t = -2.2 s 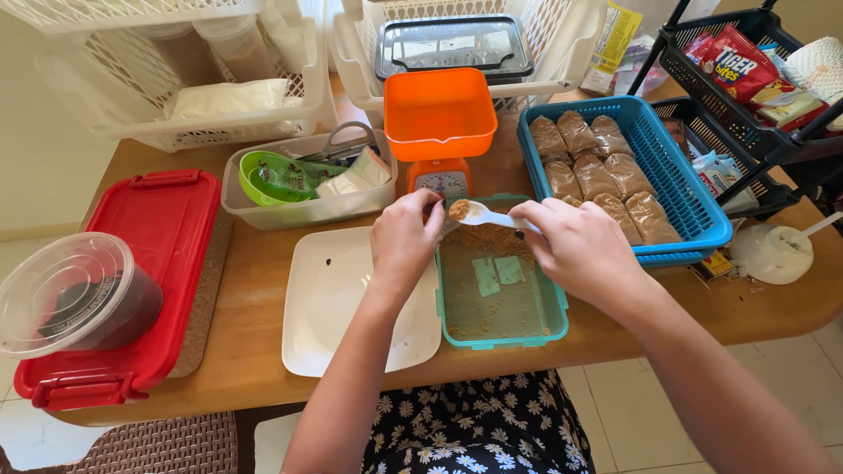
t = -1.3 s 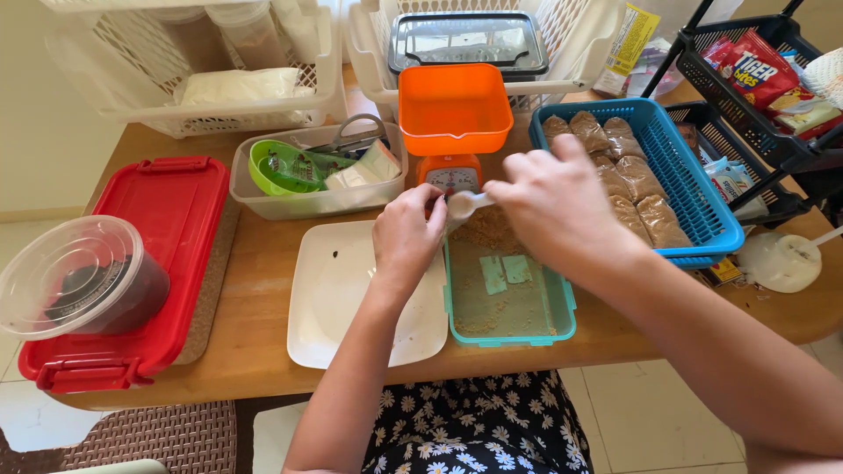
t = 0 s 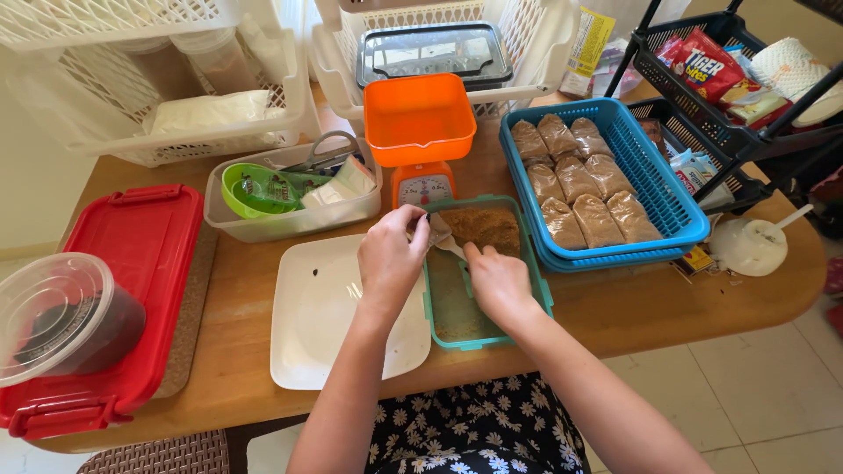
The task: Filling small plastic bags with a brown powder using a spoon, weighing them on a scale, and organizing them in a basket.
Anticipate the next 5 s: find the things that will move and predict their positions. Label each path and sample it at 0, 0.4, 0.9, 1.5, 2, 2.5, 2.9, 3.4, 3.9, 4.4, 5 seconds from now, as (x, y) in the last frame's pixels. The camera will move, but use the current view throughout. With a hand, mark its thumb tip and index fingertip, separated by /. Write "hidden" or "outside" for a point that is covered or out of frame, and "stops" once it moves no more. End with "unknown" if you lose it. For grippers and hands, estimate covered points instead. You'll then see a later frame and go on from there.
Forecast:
white plastic spoon: (462, 254) (465, 255) (472, 274) (478, 272) (493, 235) (467, 237) (443, 238) (500, 218) (484, 283) (463, 269) (467, 265)
right hand: (480, 266)/(472, 252) (486, 272)/(478, 255) (488, 288)/(485, 277) (497, 285)/(493, 276) (520, 254)/(513, 241) (490, 239)/(487, 245) (464, 228)/(459, 228) (533, 233)/(512, 217) (504, 296)/(501, 293) (478, 284)/(474, 274) (480, 277)/(477, 265)

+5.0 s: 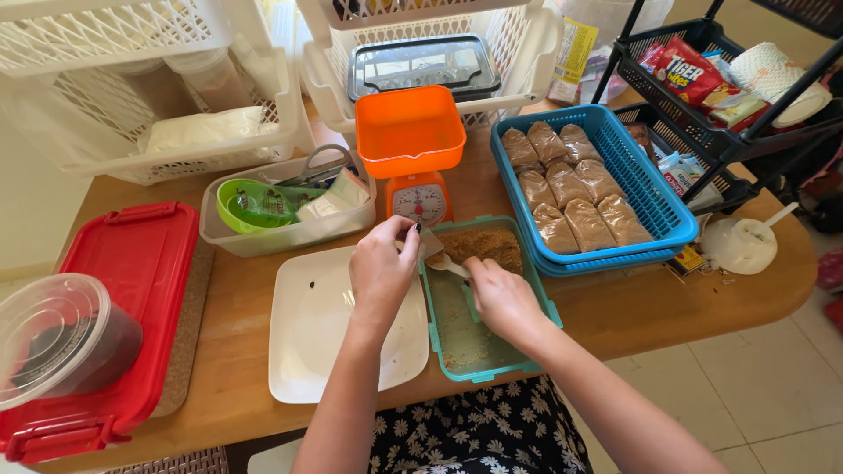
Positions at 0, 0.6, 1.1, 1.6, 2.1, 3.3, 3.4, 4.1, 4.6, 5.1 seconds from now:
white plastic spoon: (461, 271) (490, 263) (466, 247) (429, 236) (501, 268) (476, 273) (480, 272) (490, 280) (477, 248) (436, 244)
right hand: (474, 283)/(471, 271) (508, 283)/(498, 265) (485, 254)/(485, 255) (456, 225)/(449, 228) (520, 280)/(512, 270) (489, 286)/(486, 276) (497, 288)/(492, 276) (503, 294)/(499, 282) (499, 262)/(483, 246) (459, 236)/(451, 239)

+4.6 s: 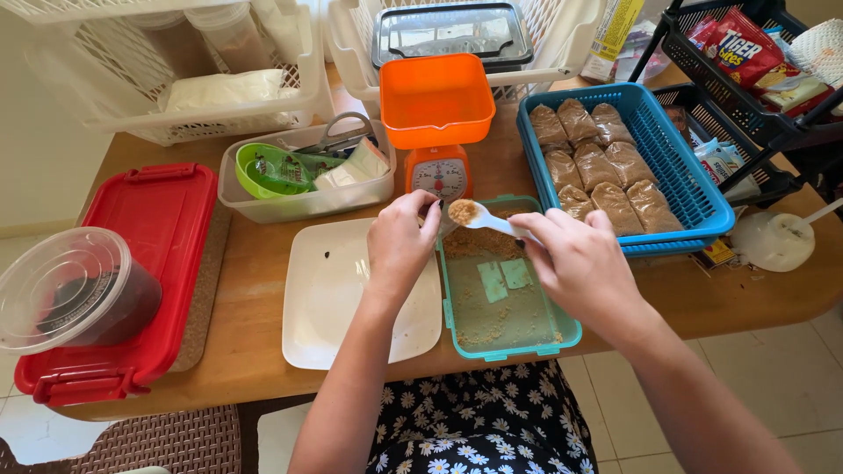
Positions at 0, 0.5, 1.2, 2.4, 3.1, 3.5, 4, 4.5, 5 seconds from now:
white plastic spoon: (503, 226) (461, 221) (532, 289) (536, 305) stops
small clear plastic bag: (445, 224) (447, 230) (441, 223) (387, 102) (429, 43) (440, 86) (439, 80) (456, 29) (455, 46)
left hand: (435, 207)/(437, 204) (439, 207)/(441, 204) (425, 206)/(427, 205) outside outside (411, 33)/(419, 36) (426, 11)/(428, 16) (448, 92)/(421, 44) (445, 96)/(434, 86)
right hand: (526, 242)/(510, 225) (485, 214)/(477, 216) (545, 298)/(547, 287) (553, 323)/(556, 299) (553, 321)/(564, 287) (560, 304)/(575, 262) (460, 125)/(478, 54) (440, 29)/(443, 54) (449, 49)/(437, 61)

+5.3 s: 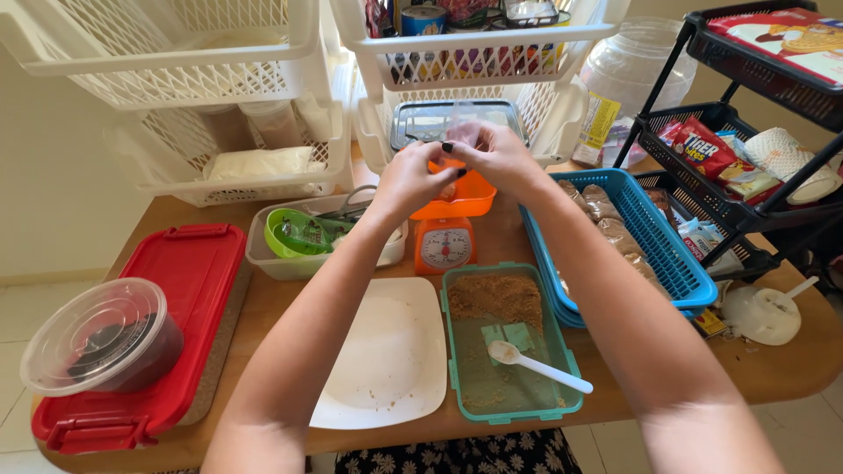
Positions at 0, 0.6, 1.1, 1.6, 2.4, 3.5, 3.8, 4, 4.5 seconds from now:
white plastic spoon: (540, 367) (540, 367) (540, 367) (528, 364) (483, 315) (550, 244) (553, 191) (546, 170) (540, 153)
small clear plastic bag: (457, 147) (464, 164) (463, 166) stops
left hand: (467, 173)/(450, 165) (455, 192)/(450, 173) (454, 196)/(450, 170) (443, 236)/(443, 212) (452, 338)/(445, 317) (460, 134)/(448, 132) (470, 132)/(451, 128) (452, 130)/(459, 134) (451, 133)/(462, 138)
right hand: (447, 146)/(457, 152) (531, 223)/(528, 180) (540, 294)/(532, 271) (537, 372)/(553, 374) (495, 328)/(497, 322) (582, 270)/(573, 250) (589, 210)/(581, 197) (582, 185)/(576, 176) (575, 162)/(572, 150)

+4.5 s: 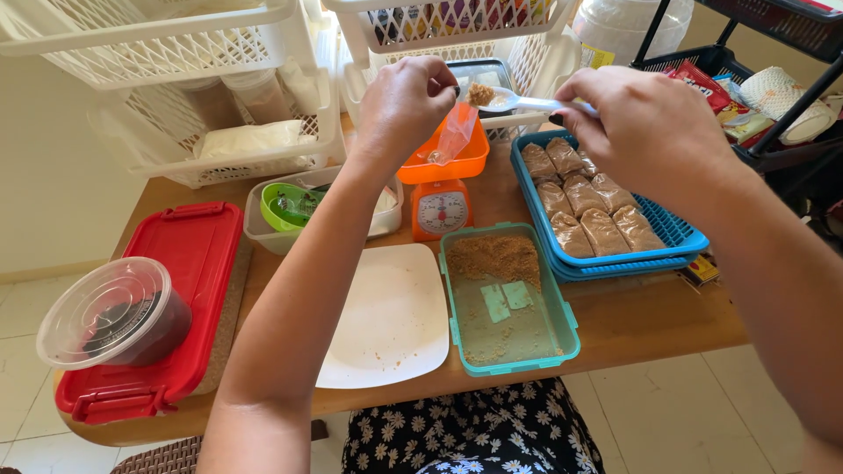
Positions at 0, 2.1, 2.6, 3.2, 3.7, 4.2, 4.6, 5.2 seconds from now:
white plastic spoon: (535, 104) (541, 66) (512, 295) (516, 307) (516, 315) (499, 295) (479, 282) (522, 269)
small clear plastic bag: (454, 132) (443, 120) (435, 123) (444, 134) (453, 136) (453, 136) (471, 136) (470, 147)
left hand: (444, 90)/(455, 96) (432, 74)/(439, 81) (434, 77)/(420, 89) (444, 81)/(431, 98) (409, 138)/(415, 132) (449, 133)/(436, 142) (455, 160)/(445, 133) (437, 132)/(441, 132)
right hand: (570, 111)/(567, 99) (585, 51)/(606, 65) (535, 296)/(534, 291) (533, 312)/(534, 305) (532, 319)/(540, 317) (503, 303)/(519, 310) (490, 290)/(500, 292) (544, 289)/(545, 282)

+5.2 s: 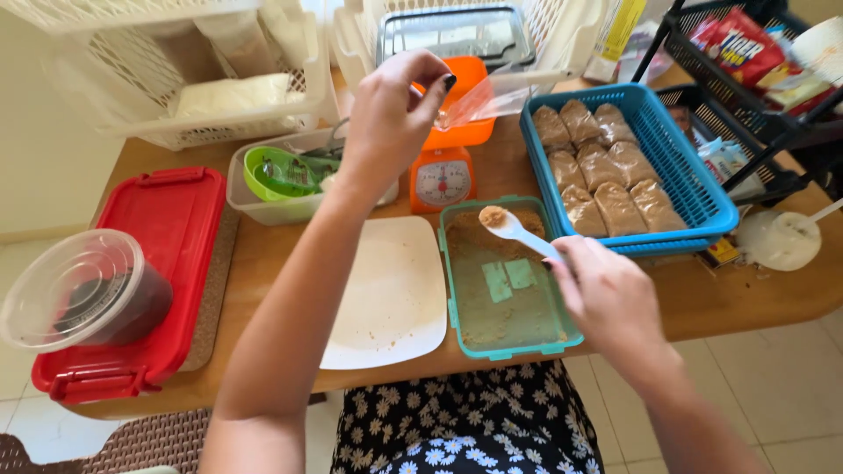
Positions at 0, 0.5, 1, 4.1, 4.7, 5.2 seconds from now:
white plastic spoon: (532, 241) (594, 186) (594, 157) (511, 29) (539, 268) (518, 271)
small clear plastic bag: (481, 101) (521, 85) (503, 103) (466, 86) (483, 103) (483, 103)
left hand: (444, 83)/(449, 83) (535, 76)/(487, 75) (492, 84)/(503, 84) (457, 24)/(462, 33) (422, 98)/(427, 94) (426, 178)/(431, 158)
right hand: (554, 263)/(555, 254) (635, 214)/(633, 196) (638, 180)/(629, 168) (554, 5)/(569, 33) (560, 274)/(557, 264) (539, 283)/(544, 273)

